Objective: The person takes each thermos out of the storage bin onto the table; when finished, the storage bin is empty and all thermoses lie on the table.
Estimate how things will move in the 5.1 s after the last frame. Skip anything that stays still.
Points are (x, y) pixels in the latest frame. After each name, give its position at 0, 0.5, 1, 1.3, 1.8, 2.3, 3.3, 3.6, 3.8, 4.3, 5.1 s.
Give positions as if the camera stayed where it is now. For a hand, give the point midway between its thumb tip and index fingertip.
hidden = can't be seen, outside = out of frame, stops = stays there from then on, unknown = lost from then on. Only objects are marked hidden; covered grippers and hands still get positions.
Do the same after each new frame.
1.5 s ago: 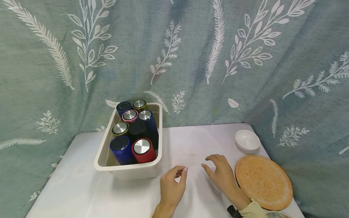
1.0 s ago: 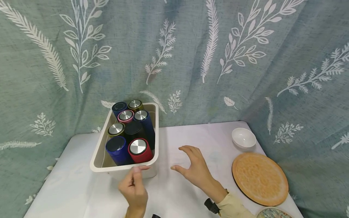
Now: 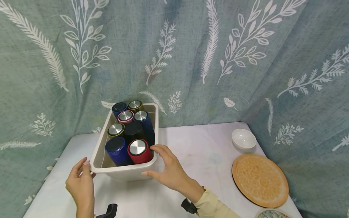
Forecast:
red thermos with silver lid: (140, 153) (140, 153) (140, 153) (140, 153) (139, 149) (139, 149) (139, 149) (139, 149) (139, 149) (140, 149) (140, 145)
left hand: (81, 159) (87, 159) (87, 160) (88, 159) (87, 160) (87, 159) (91, 156) stops
right hand: (140, 160) (135, 155) (134, 149) (133, 147) (130, 146) (129, 146) (129, 148) (130, 147) (130, 148) (130, 147) (129, 141)

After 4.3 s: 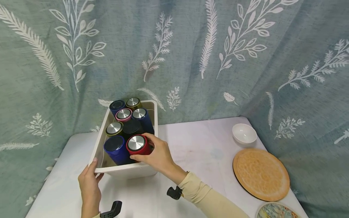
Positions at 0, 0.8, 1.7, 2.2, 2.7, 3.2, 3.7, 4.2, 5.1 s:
red thermos with silver lid: (139, 148) (138, 145) (138, 143) (137, 141) (138, 137) (141, 134) (153, 129) (164, 127) (189, 125)
right hand: (129, 146) (128, 141) (127, 136) (125, 133) (127, 129) (130, 126) (142, 120) (154, 116) (183, 110)

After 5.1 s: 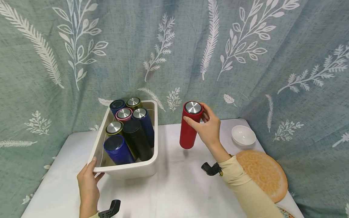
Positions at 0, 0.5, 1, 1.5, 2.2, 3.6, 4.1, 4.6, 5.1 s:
red thermos with silver lid: (190, 125) (197, 124) (200, 122) (204, 120) (203, 116) stops
right hand: (184, 111) (192, 110) (196, 107) (200, 106) (199, 102) (201, 101) (200, 97) (183, 97) (164, 106)

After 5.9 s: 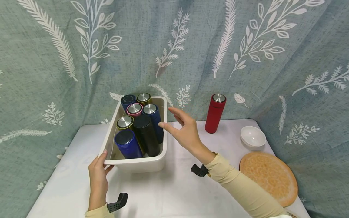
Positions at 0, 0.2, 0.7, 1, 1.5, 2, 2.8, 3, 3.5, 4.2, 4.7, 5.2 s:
right hand: (158, 116) (155, 119) (149, 127) (145, 133) (137, 145) (130, 146) (124, 142) (124, 141) (121, 140) (121, 139) stops

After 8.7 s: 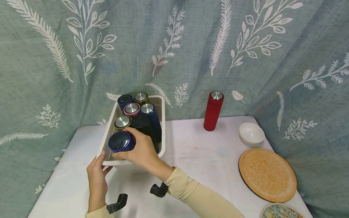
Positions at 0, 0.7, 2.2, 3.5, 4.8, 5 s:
glossy royal blue thermos with black top: (123, 147) (126, 141) (148, 129) (173, 120) (188, 125) (189, 126)
right hand: (112, 142) (115, 135) (136, 118) (168, 105) (181, 109) (182, 110)

